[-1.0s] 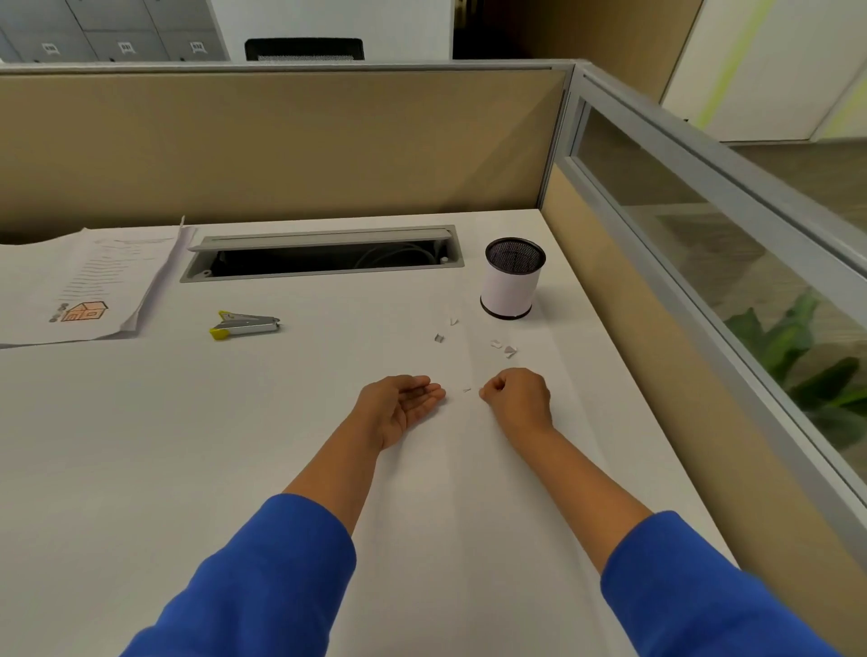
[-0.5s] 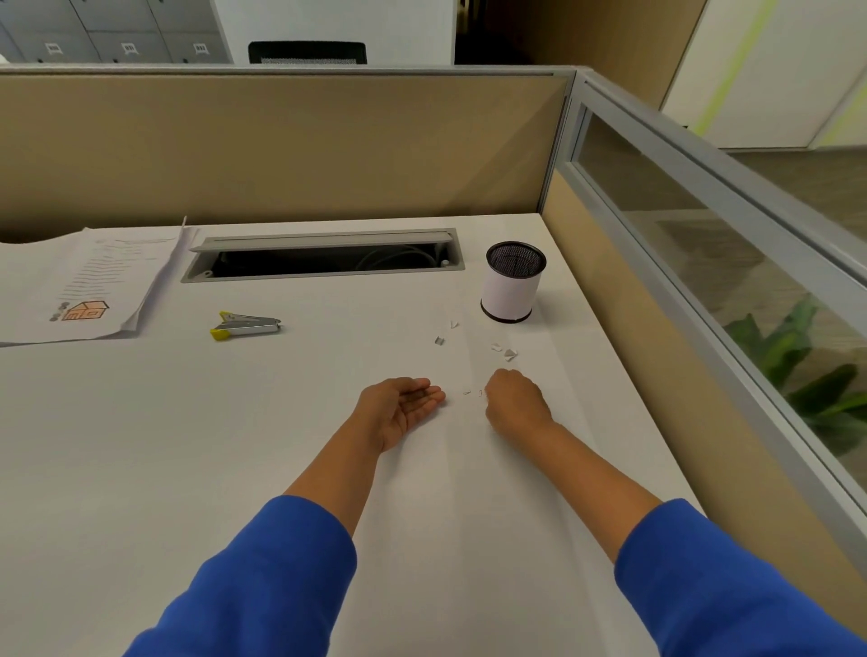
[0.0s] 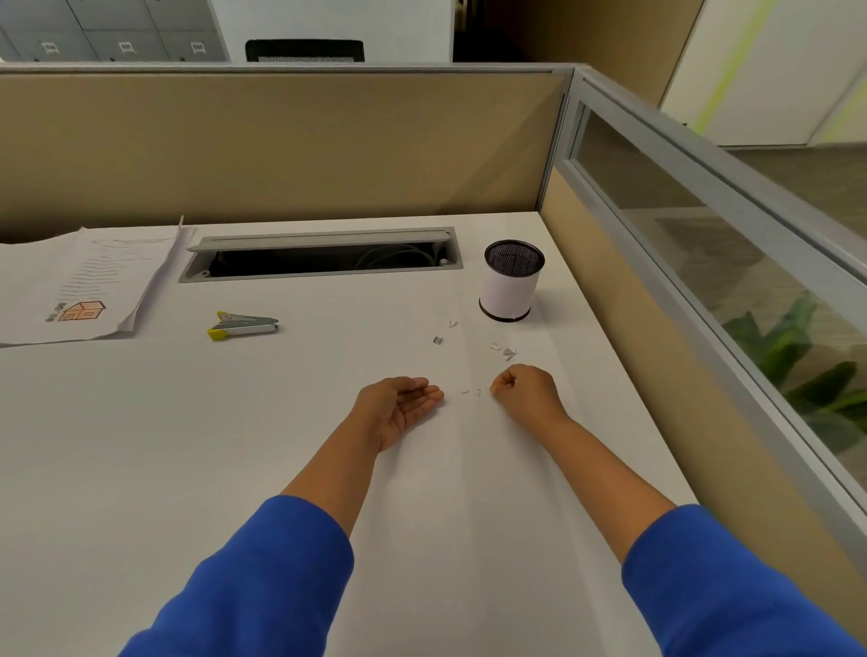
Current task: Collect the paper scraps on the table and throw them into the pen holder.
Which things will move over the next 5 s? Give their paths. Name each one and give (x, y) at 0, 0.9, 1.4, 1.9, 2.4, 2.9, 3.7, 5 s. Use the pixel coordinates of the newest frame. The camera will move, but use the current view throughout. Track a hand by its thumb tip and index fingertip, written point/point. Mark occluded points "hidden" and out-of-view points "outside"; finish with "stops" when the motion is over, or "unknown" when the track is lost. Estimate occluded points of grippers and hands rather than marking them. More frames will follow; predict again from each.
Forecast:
left hand: (420, 390)/(430, 389) (420, 388)/(430, 389) (420, 390)/(430, 390) (421, 388)/(431, 388) (409, 377)/(428, 386) (428, 398)/(432, 388) (440, 338)/(432, 334) (456, 325)/(447, 322)
right hand: (500, 386)/(498, 396) (512, 375)/(509, 380) (534, 252)/(535, 253) (521, 230)/(514, 236) (441, 364)/(437, 365) (521, 350)/(514, 331) (519, 351)/(500, 349) (479, 384)/(481, 387)

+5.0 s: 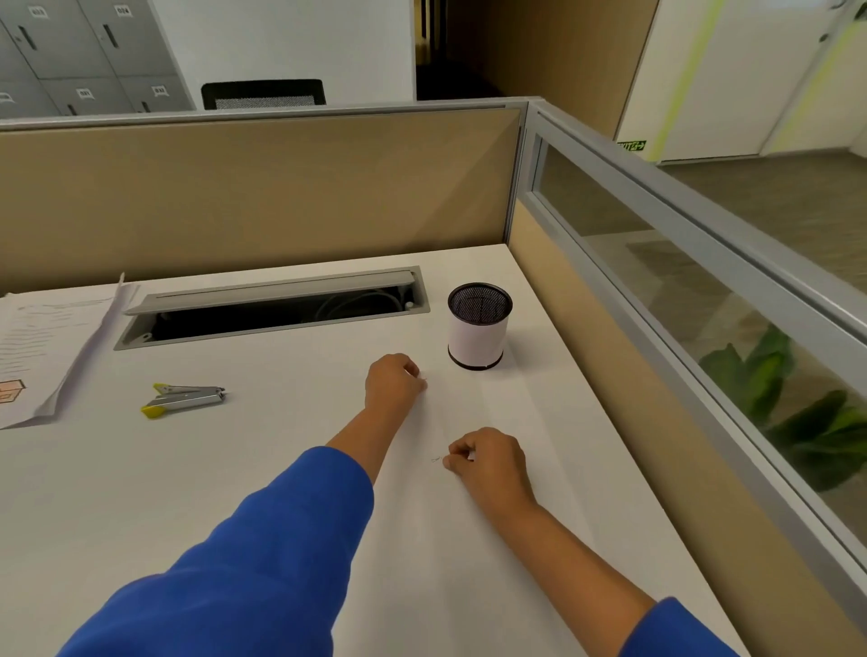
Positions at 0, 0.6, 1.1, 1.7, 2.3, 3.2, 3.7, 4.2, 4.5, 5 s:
left hand: (424, 379)/(414, 375) (409, 343)/(406, 344) (466, 280)/(469, 285) (429, 424)/(432, 415) (427, 448)/(432, 448) (410, 430)/(422, 439) (437, 328)/(447, 345) (462, 300)/(467, 298) (446, 323)/(447, 331) (397, 478)/(397, 442)
right hand: (451, 449)/(454, 450) (470, 450)/(456, 456) (473, 442)/(466, 445) (452, 453)/(451, 445) (455, 455)/(451, 452) (461, 453)/(457, 451) (471, 448)/(461, 445) (464, 447)/(462, 438) (477, 435)/(475, 449) (454, 452)/(454, 453)

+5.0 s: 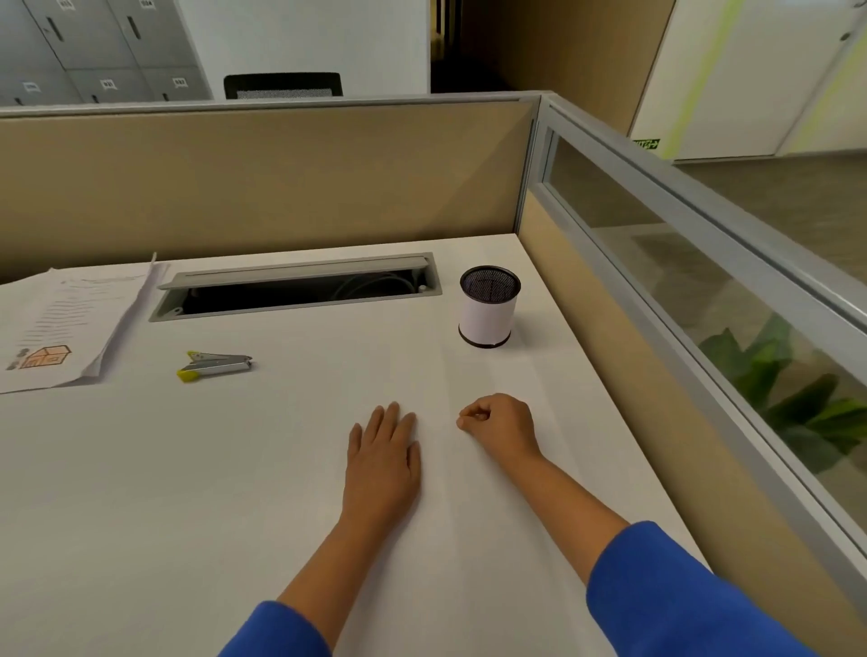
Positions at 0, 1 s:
right hand: (462, 419)/(461, 420) (488, 421)/(477, 425)

